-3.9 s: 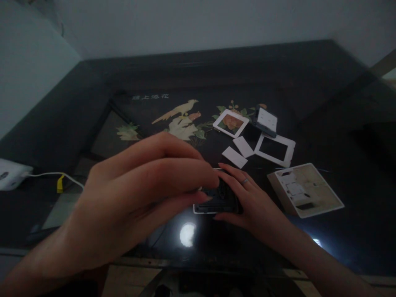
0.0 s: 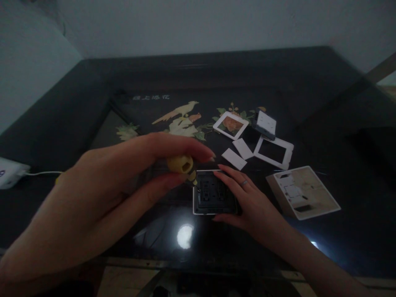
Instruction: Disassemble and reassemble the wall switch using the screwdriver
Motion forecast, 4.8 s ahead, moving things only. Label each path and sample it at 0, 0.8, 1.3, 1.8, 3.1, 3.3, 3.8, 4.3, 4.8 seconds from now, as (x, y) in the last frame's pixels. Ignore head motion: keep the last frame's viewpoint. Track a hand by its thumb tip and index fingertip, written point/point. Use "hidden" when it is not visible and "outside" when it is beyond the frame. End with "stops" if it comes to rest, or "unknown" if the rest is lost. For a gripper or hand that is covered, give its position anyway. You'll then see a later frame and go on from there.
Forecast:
yellow and black screwdriver: hidden (187, 162) (193, 167) (190, 167) (192, 169) (193, 168) (194, 170) (191, 176) (191, 167)

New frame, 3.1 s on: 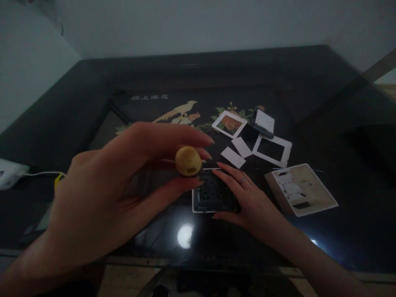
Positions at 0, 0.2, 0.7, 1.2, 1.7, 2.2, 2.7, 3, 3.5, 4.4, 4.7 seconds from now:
yellow and black screwdriver: (191, 167) (191, 165) (193, 167) (190, 172) (190, 164) (185, 173) (169, 130) (179, 144) (191, 151) (194, 154) (194, 154)
left hand: (191, 177)/(205, 146) (185, 174)/(205, 148) (200, 177)/(210, 152) (181, 176)/(212, 172) (193, 169)/(206, 151) (179, 176)/(210, 169) (162, 138)/(155, 126) (179, 153)/(171, 147) (185, 161)/(187, 153) (207, 223)/(207, 167) (206, 215)/(207, 168)
right hand: (216, 212)/(212, 172) (215, 212)/(212, 172) (216, 212)/(213, 172) (215, 212)/(213, 172) (215, 211)/(212, 172) (215, 211)/(212, 171) (226, 203)/(227, 158) (230, 201)/(227, 161) (236, 207)/(228, 163) (225, 210)/(221, 167) (226, 209)/(221, 167)

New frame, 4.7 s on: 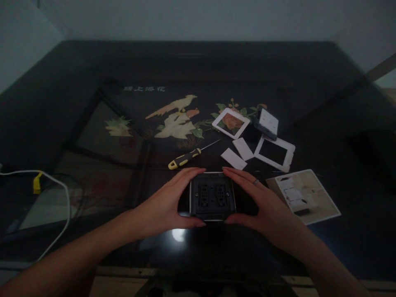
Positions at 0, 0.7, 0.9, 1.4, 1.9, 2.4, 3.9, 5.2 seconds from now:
white switch rocker cover: (243, 148) (243, 148) (243, 148) (244, 152) (238, 187) (224, 193) stops
left hand: (204, 223)/(206, 172) (205, 218)/(206, 169) (207, 225)/(208, 168) (205, 221)/(206, 167) (205, 220)/(209, 168) (205, 220)/(212, 170) (204, 212)/(222, 201) (207, 217)/(215, 182)
right hand: (225, 216)/(222, 171) (255, 177)/(245, 150) (254, 163)/(238, 143) (245, 160)/(232, 144) (238, 197)/(226, 172) (224, 211)/(212, 184) (222, 204)/(217, 178) (228, 198)/(213, 178)

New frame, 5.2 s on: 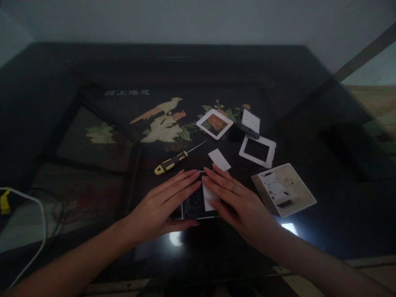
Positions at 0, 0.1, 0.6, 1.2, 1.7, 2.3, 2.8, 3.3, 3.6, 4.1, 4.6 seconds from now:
white switch rocker cover: (219, 160) (219, 160) (219, 160) (233, 163) (195, 187) (193, 194) (196, 195) stops
left hand: (196, 219)/(201, 183) (197, 221)/(202, 184) (214, 173)/(213, 162) (233, 165)/(231, 155) (192, 200)/(201, 177) (195, 206)/(199, 187) (196, 209)/(201, 189) (197, 210)/(201, 191) (197, 212)/(202, 193) (196, 211)/(201, 191) (199, 207)/(204, 176)
right hand: (215, 198)/(199, 180) (213, 199)/(200, 180) (254, 178)/(244, 155) (275, 173)/(260, 162) (232, 199)/(222, 177) (215, 216)/(210, 178) (216, 212)/(211, 179) (217, 209)/(211, 179) (217, 208)/(210, 179) (218, 207)/(209, 179) (218, 205)/(207, 180)

